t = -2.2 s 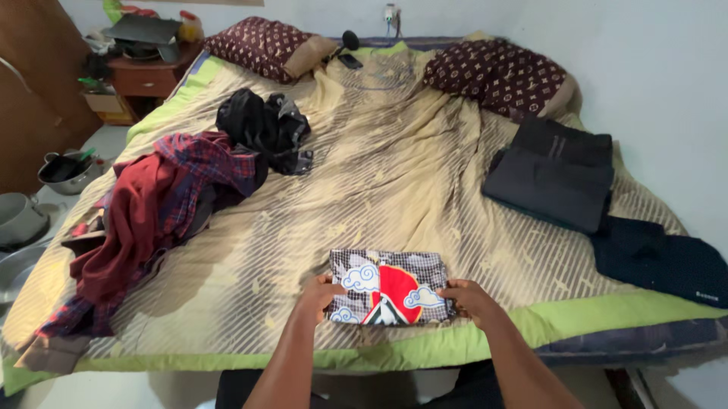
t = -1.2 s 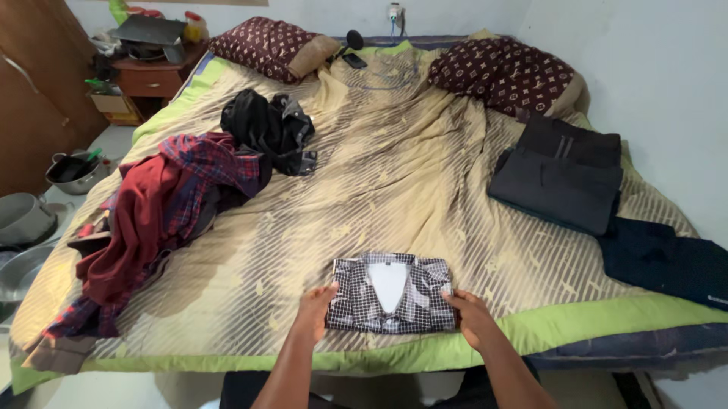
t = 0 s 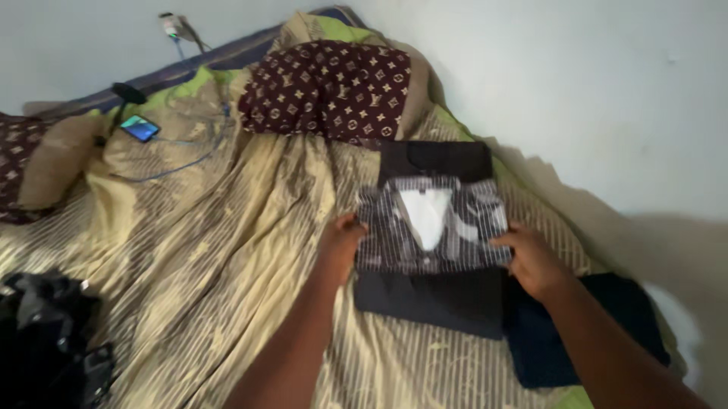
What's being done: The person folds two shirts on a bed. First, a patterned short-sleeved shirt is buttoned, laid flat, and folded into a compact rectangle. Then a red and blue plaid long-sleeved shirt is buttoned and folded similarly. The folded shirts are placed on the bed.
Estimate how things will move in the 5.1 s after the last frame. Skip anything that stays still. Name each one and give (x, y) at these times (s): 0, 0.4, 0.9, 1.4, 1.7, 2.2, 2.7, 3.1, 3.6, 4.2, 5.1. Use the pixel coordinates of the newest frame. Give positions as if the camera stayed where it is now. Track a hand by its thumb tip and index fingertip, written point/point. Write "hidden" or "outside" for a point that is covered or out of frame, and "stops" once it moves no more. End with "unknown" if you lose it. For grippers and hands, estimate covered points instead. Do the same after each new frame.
black and white patterned shirt: (430, 226) (434, 165) (430, 190) stops
left hand: (365, 226)/(359, 220) (376, 160)/(366, 155) (422, 171)/(397, 156) (371, 181)/(358, 175) (319, 347)/(327, 346) outside/(231, 408) outside outside outside unknown
right hand: (499, 243)/(486, 227) (487, 167)/(483, 160) (442, 186)/(460, 159) (436, 173)/(449, 147) (374, 352)/(369, 344) outside outside outside outside outside unknown

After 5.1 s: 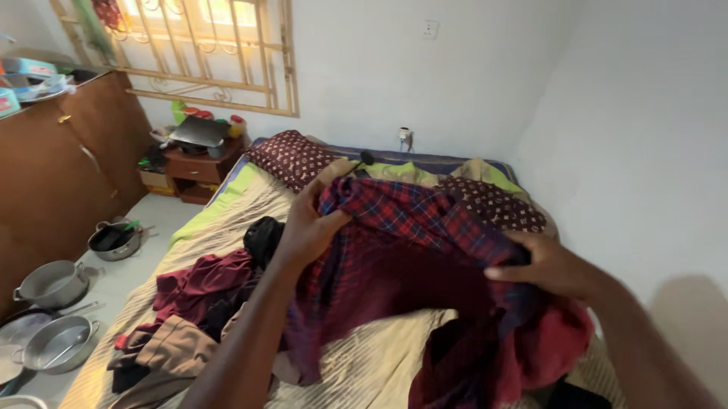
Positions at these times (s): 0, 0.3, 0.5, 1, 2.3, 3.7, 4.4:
red and blue plaid shirt: (427, 278) (437, 260) (410, 235) (388, 225) (424, 351) outside outside
left hand: (351, 209)/(346, 175) (366, 236)/(354, 207) (304, 180)/(305, 160) (235, 172)/(237, 161) (382, 343)/(395, 316) outside outside/(376, 401)
right hand: (499, 272)/(507, 239) (553, 214)/(552, 200) (544, 209)/(551, 206) (502, 214)/(503, 196) (426, 341)/(421, 328) outside outside

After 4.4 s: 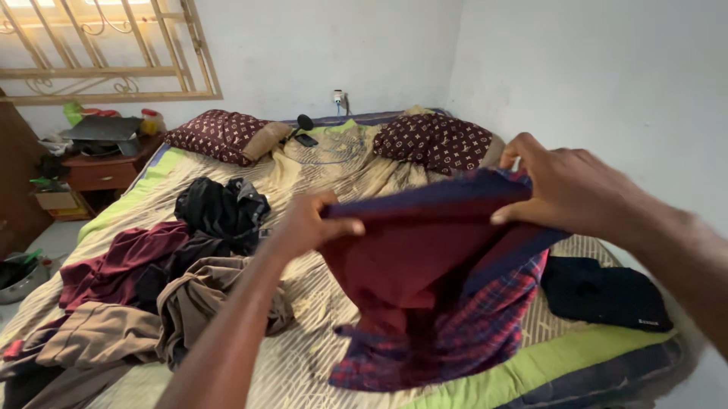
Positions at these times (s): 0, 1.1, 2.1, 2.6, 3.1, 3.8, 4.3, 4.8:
red and blue plaid shirt: (438, 278) (373, 338) (375, 317) (382, 334) (402, 123) (366, 277) (363, 280) (350, 300)
left hand: (361, 230)/(341, 221) (247, 322)/(239, 293) (320, 351)/(315, 340) (267, 315)/(269, 313) (157, 78)/(131, 83) (292, 352)/(285, 358) (341, 367)/(329, 377) (264, 318)/(267, 332)
right hand: (491, 210)/(509, 168) (474, 347)/(474, 337) (461, 298)/(462, 270) (481, 298)/(490, 289) (453, 119)/(450, 107) (430, 349)/(440, 334) (406, 316)/(414, 334) (415, 288)/(427, 303)

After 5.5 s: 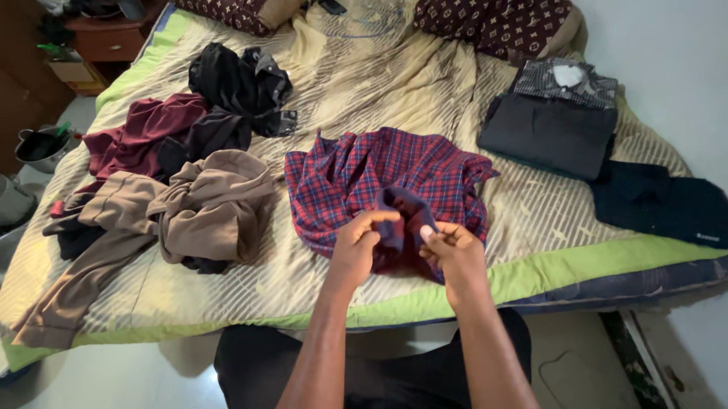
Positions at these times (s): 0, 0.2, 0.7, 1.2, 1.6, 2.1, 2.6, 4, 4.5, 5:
left hand: (378, 234)/(394, 208) (386, 240)/(391, 214) (385, 226)/(378, 219) (368, 229)/(376, 231) (378, 232)/(380, 236) (378, 230)/(380, 231) (375, 230)/(377, 232) (374, 229)/(377, 227) (377, 233)/(377, 232) (379, 236)/(366, 219)
right hand: (427, 228)/(428, 227) (421, 224)/(423, 229) (392, 230)/(391, 231) (392, 234)/(386, 230) (392, 236)/(386, 231) (389, 240)/(388, 233) (387, 242)/(389, 235) (389, 242)/(385, 230) (392, 240)/(388, 232) (386, 243)/(390, 230)

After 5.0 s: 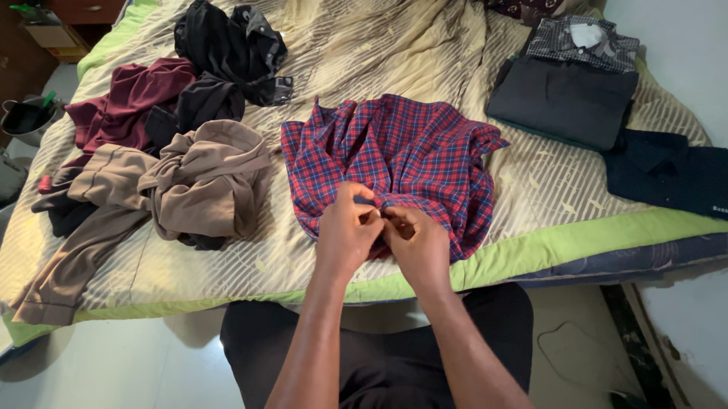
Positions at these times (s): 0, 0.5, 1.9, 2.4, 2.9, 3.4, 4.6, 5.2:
red and blue plaid shirt: (389, 168) (389, 165) (426, 94) (415, 36) outside (403, 13) (361, 159) (361, 149)
left hand: (378, 214)/(365, 196) (377, 205)/(362, 190) (235, 21)/(223, 24) outside outside outside (317, 233)/(307, 202) (295, 209)/(295, 197)
right hand: (386, 222)/(390, 208) (394, 217)/(393, 212) (583, 47)/outside outside outside unknown

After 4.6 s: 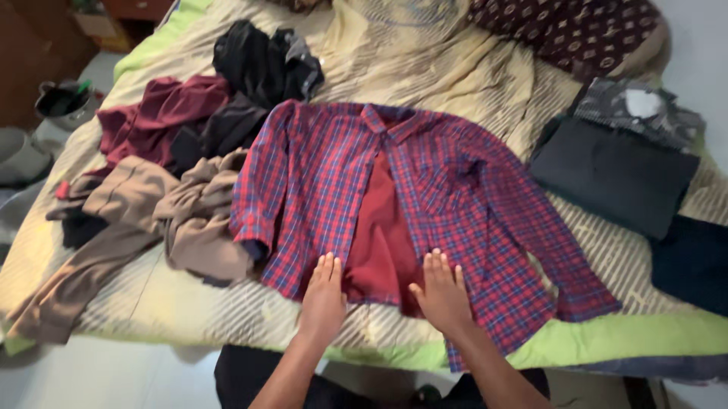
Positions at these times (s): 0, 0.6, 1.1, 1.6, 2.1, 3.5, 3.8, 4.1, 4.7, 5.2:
red and blue plaid shirt: (396, 216) (402, 218) (402, 245) (399, 238) (403, 255) (412, 255) stops
left hand: (341, 294)/(334, 259) (325, 285)/(326, 272) (371, 328)/(370, 318) (314, 267)/(311, 262) (306, 317)/(294, 310) (401, 329)/(395, 318) (400, 327)/(397, 316) (400, 327)/(399, 317) (402, 323)/(401, 316) (400, 318)/(396, 314)
right hand: (415, 283)/(435, 251) (511, 273)/(513, 265) (469, 310)/(469, 302) (537, 278)/(528, 275) (479, 335)/(491, 333) (414, 332)/(412, 324) (410, 328)/(410, 325) (407, 330)/(405, 323) stops

